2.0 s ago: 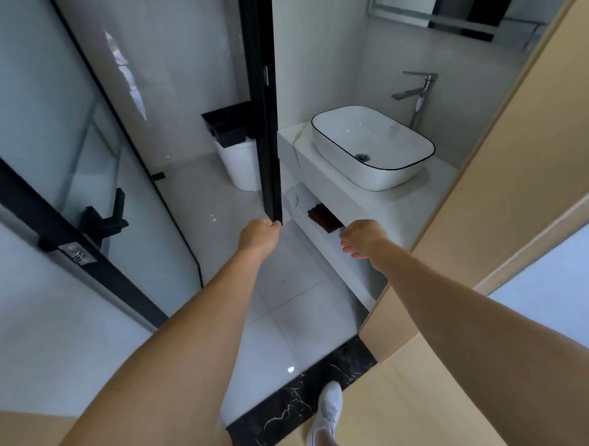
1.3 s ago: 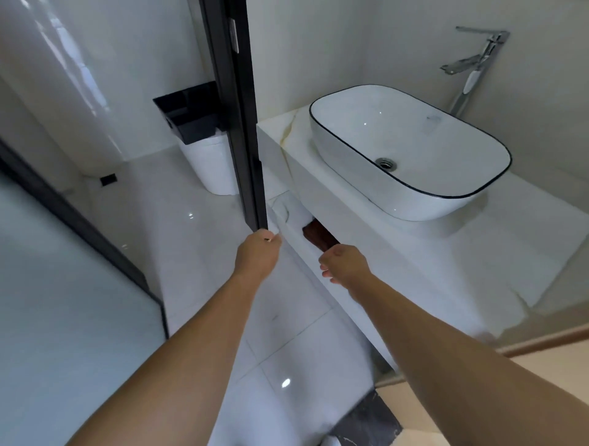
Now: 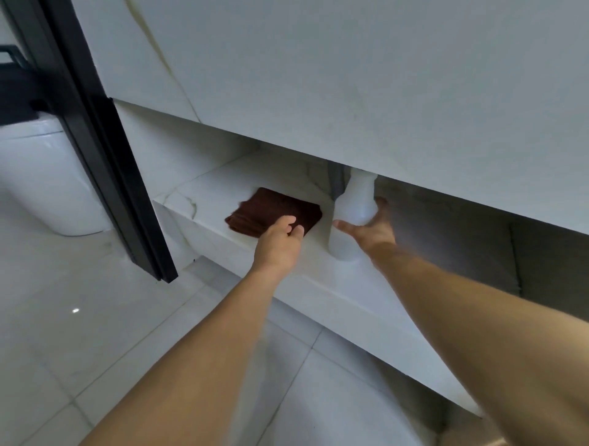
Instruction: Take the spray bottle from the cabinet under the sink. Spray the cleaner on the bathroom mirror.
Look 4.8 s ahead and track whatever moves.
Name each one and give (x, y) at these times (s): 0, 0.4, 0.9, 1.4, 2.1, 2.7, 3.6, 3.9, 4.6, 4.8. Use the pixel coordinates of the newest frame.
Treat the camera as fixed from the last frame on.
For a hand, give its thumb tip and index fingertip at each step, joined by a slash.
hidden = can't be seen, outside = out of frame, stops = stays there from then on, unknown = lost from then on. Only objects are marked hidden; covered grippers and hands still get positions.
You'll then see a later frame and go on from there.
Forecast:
white spray bottle with green trigger: (352, 207) (340, 217) (317, 250) (181, 250) hidden hidden hidden hidden hidden hidden
left hand: (298, 225)/(293, 217) (291, 220)/(289, 212) (276, 229)/(291, 245) (133, 256)/(159, 274) unknown
right hand: (334, 221)/(371, 201) (324, 218)/(354, 214) (300, 251)/(322, 250) (158, 262)/(185, 248) unknown

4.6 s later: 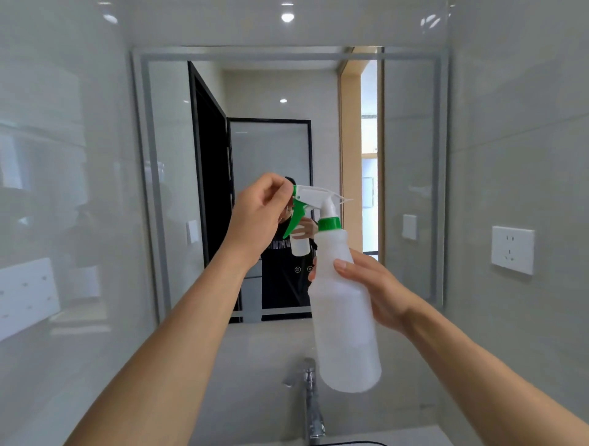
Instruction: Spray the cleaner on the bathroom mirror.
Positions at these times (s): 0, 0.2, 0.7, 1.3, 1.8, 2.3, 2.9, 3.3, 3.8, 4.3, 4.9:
white spray bottle with green trigger: (339, 294) (334, 294) (344, 285) (319, 241) (288, 222) (266, 229) (247, 212) (247, 219) (244, 218) (261, 195) (305, 189)
left hand: (289, 186)/(293, 197) (286, 185)/(289, 197) (302, 168)/(303, 196) (343, 260)/(318, 215) (308, 225)/(284, 197) (288, 190)/(264, 174) (262, 173)/(240, 162) (266, 172)/(243, 165) (256, 178)/(239, 168) (272, 150)/(265, 146) (323, 151)/(309, 138)
right hand: (332, 262)/(314, 263) (326, 261)/(311, 264) (337, 257)/(322, 258) (306, 215)/(307, 207) (281, 275)/(283, 233) (252, 278)/(273, 234) (233, 259)/(255, 222) (232, 266)/(253, 229) (228, 266)/(250, 229) (245, 243)/(271, 209) (289, 234)/(315, 202)

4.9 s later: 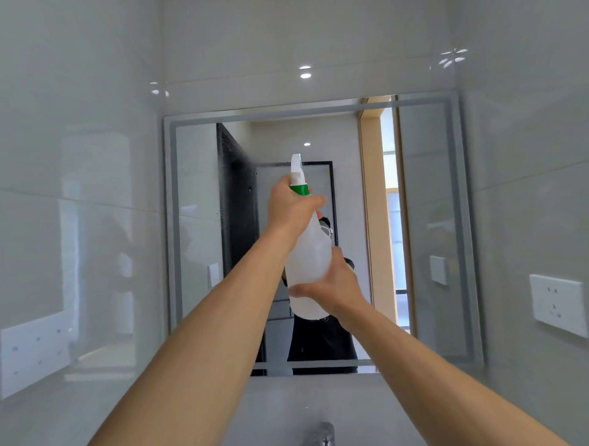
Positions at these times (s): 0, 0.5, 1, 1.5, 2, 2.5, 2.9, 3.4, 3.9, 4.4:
white spray bottle with green trigger: (306, 241) (337, 235) (370, 229) (409, 229) (444, 233) (451, 242) (451, 273) (461, 305) (459, 333) (463, 360)
left hand: (323, 203)/(309, 190) (357, 200)/(344, 190) (383, 192)/(375, 184) (428, 189)/(416, 179) (463, 193)/(452, 184) (467, 199)/(458, 191) (468, 228)/(456, 220) (479, 259)/(464, 252) (479, 287)/(463, 276) (480, 314)/(463, 296)
right hand: (290, 288)/(319, 253) (323, 282)/(350, 246) (354, 276)/(381, 245) (390, 274)/(421, 240) (422, 279)/(456, 244) (431, 291)/(464, 255) (429, 321)/(463, 287) (441, 356)/(471, 318) (439, 386)/(471, 347) (443, 414)/(476, 371)

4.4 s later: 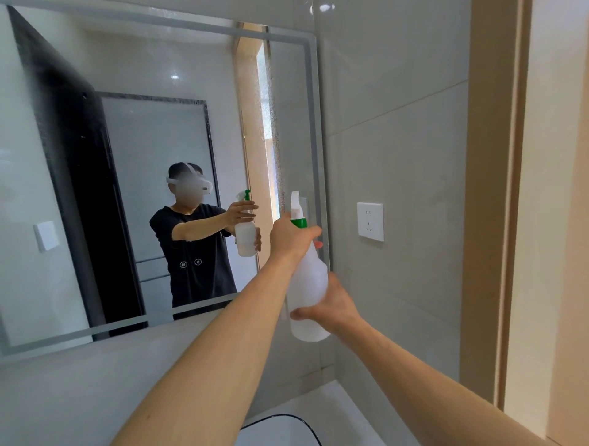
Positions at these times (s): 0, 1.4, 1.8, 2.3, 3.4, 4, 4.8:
white spray bottle with green trigger: (306, 270) (261, 311) (221, 320) (169, 322) (17, 393) (29, 435) (163, 383)
left hand: (318, 233)/(308, 222) (274, 280)/(264, 267) (233, 285)/(220, 270) (179, 285)/(163, 264) (22, 343)/(6, 329) (41, 389)/(30, 367) (174, 347)/(170, 328)
right hand: (290, 313)/(315, 277) (247, 358)/(271, 310) (209, 369)/(232, 316) (158, 375)/(181, 322) outside/(46, 387) outside/(63, 426) (142, 443)/(177, 380)

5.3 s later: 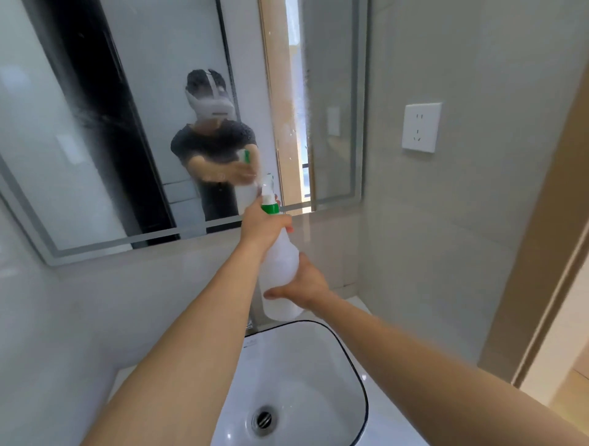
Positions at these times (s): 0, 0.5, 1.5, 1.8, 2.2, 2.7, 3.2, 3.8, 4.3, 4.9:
white spray bottle with green trigger: (278, 254) (332, 235) (202, 68) (129, 38) (1, 29) outside outside (104, 141) (143, 220) (116, 281)
left hand: (293, 227)/(284, 206) (341, 206)/(336, 194) (211, 17)/outside outside outside outside outside (93, 76)/(75, 63) (135, 175)/(116, 161) (102, 239)/(81, 228)
right hand: (265, 293)/(290, 258) (315, 274)/(337, 243) (193, 135)/(215, 87) (129, 119)/(150, 65) outside/(35, 63) outside outside (95, 204)/(120, 147) (147, 268)/(168, 222) (125, 325)/(141, 277)

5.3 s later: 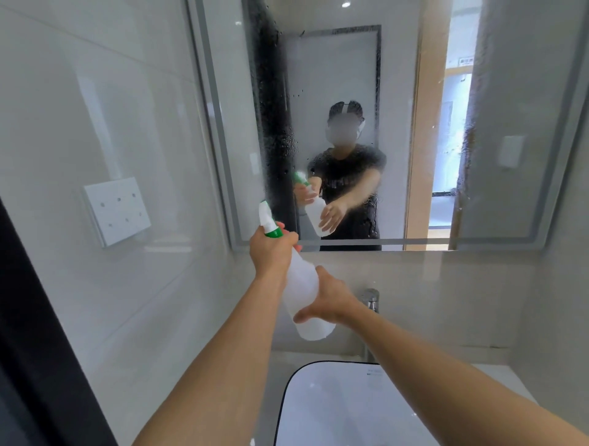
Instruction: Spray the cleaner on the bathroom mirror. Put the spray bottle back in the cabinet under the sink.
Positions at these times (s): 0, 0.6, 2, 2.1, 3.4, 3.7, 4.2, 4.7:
white spray bottle with green trigger: (295, 277) (420, 249) outside outside outside outside outside outside
left hand: (295, 239)/(285, 228) (433, 215)/(422, 200) outside outside outside outside (566, 438)/(559, 433) (484, 311)/(482, 304)
right hand: (295, 316)/(309, 279) (400, 291)/(426, 253) (580, 432)/outside outside outside outside outside outside

